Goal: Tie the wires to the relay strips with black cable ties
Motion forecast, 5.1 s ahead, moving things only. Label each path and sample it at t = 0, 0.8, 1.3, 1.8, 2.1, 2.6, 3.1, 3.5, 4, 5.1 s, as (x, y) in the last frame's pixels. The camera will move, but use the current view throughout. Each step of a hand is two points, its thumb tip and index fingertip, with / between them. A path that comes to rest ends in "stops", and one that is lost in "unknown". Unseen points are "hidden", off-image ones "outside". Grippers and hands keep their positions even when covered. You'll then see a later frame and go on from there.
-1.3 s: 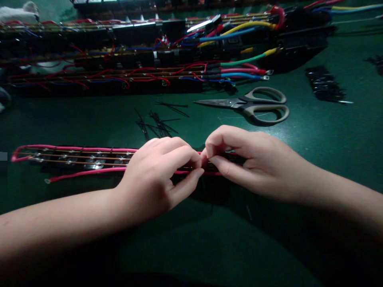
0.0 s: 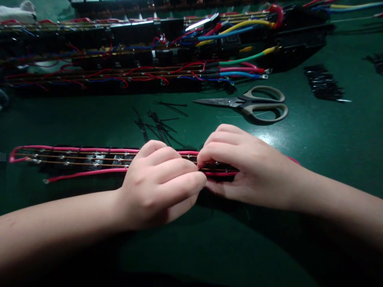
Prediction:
left hand: (197, 179)/(201, 182) (201, 196)/(206, 198) (206, 210)/(210, 206) (199, 206)/(206, 207) (199, 210)/(207, 207) (204, 214)/(210, 203) (206, 220)/(209, 207) (208, 221)/(212, 205) (209, 224)/(214, 205) (205, 222)/(209, 209)
right hand: (201, 176)/(202, 172) (202, 177)/(208, 176) (208, 174)/(210, 176) (204, 173)/(208, 174) (206, 175)/(205, 175) (207, 170)/(209, 175) (208, 175)/(207, 175) (206, 174)/(205, 173) (206, 171)/(208, 175) (207, 170)/(212, 176)

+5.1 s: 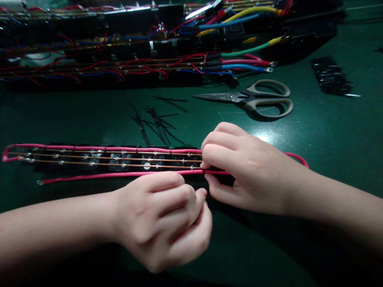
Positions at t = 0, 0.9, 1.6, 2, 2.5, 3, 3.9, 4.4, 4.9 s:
left hand: (205, 222)/(209, 209) (202, 222)/(206, 211) (201, 212)/(203, 208) (199, 213)/(205, 205) (195, 215)/(206, 204) (195, 211)/(203, 201) (196, 210)/(200, 201) (196, 209)/(201, 202) (198, 214)/(200, 206)

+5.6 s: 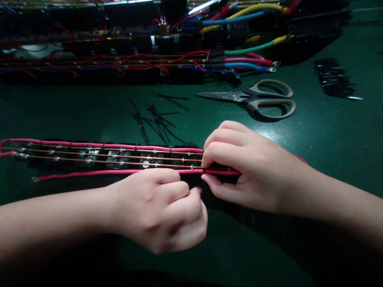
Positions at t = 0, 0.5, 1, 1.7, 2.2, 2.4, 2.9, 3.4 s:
grey-handled scissors: (250, 97) (250, 97) (250, 97) (250, 97) (250, 97) (250, 97) (250, 97) (257, 93)
left hand: (196, 217)/(199, 206) (198, 211)/(198, 205) (199, 213)/(202, 209) (214, 216)/(225, 221) (247, 236)/(258, 217) (251, 232)/(265, 219) (243, 218)/(266, 219) (243, 217)/(262, 218)
right hand: (207, 169)/(211, 173) (206, 168)/(211, 174) (205, 168)/(210, 174) (204, 169)/(211, 174) (204, 160)/(215, 176) (212, 154)/(223, 174) (260, 124)/(257, 115) (268, 107)/(265, 93)

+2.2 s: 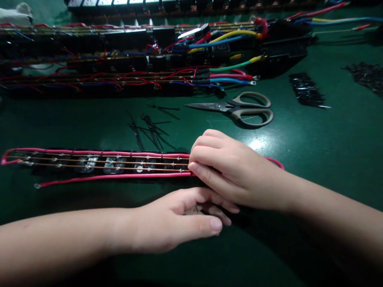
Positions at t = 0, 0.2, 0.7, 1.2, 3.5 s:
left hand: (226, 230)/(239, 214) (229, 225)/(243, 215) (224, 214)/(245, 215) (223, 213)/(242, 214) (221, 209)/(237, 211)
right hand: (190, 164)/(201, 178) (194, 158)/(206, 175) (244, 131)/(241, 122) (249, 116)/(247, 103) unknown

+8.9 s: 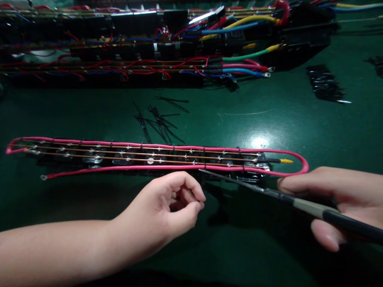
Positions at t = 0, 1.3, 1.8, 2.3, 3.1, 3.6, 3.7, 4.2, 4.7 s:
grey-handled scissors: (290, 200) hidden (249, 114) (247, 117) stops
black cable tie offcuts: hidden (207, 196) (211, 187) (214, 192) (219, 202) (361, 88) (348, 101) (332, 104) (339, 102)
left hand: (204, 206)/(202, 203) (203, 209)/(183, 206) (193, 190)/(204, 199) (198, 196)/(207, 202) (202, 202)/(214, 209) (204, 208)/(214, 212) (204, 209)/(213, 213) stops

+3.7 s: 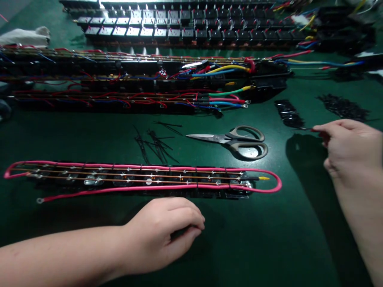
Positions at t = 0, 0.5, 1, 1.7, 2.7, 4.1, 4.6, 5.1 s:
black cable tie offcuts: (305, 129) (296, 130) (300, 129) hidden hidden hidden hidden hidden
right hand: (313, 125)/(319, 127) (299, 133)/(306, 135) (307, 126)/(319, 131) outside/(330, 95) outside/(324, 68) (364, 70)/(291, 70) (359, 72)/(303, 68) (361, 76)/(319, 62)

